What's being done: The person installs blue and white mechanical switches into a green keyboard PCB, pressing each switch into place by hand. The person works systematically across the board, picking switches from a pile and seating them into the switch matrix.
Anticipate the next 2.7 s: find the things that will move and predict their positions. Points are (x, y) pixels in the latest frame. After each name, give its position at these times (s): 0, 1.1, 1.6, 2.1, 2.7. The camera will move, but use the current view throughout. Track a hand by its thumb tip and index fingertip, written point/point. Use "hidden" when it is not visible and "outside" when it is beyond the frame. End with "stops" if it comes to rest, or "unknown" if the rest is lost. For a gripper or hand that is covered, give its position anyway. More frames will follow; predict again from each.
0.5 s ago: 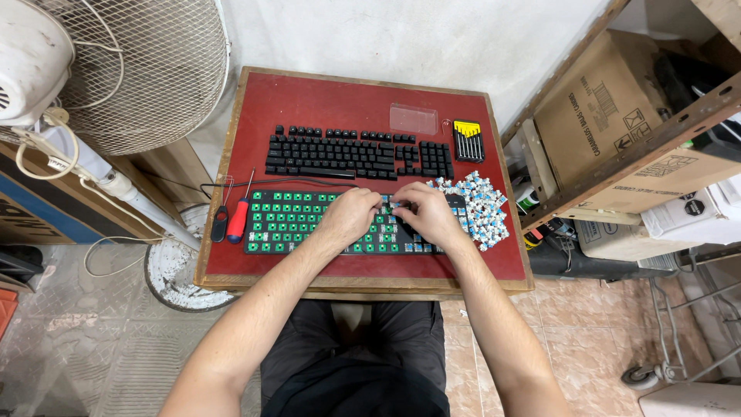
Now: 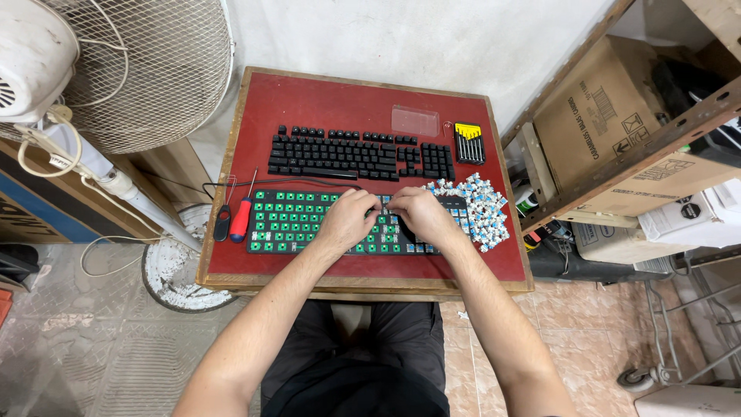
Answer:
blue and white switch: hidden hidden hidden (491, 229) (400, 202)
blue and white switch: hidden hidden (501, 228) (502, 224) (428, 208)
left hand: (376, 216)/(376, 210) (429, 219)/(431, 212) (482, 256)/(483, 245) (485, 256)/(484, 247) (402, 207)/(410, 198)
right hand: (394, 209)/(387, 209) (464, 213)/(462, 204) (502, 228)/(501, 219) (501, 228)/(502, 221) (431, 213)/(424, 200)

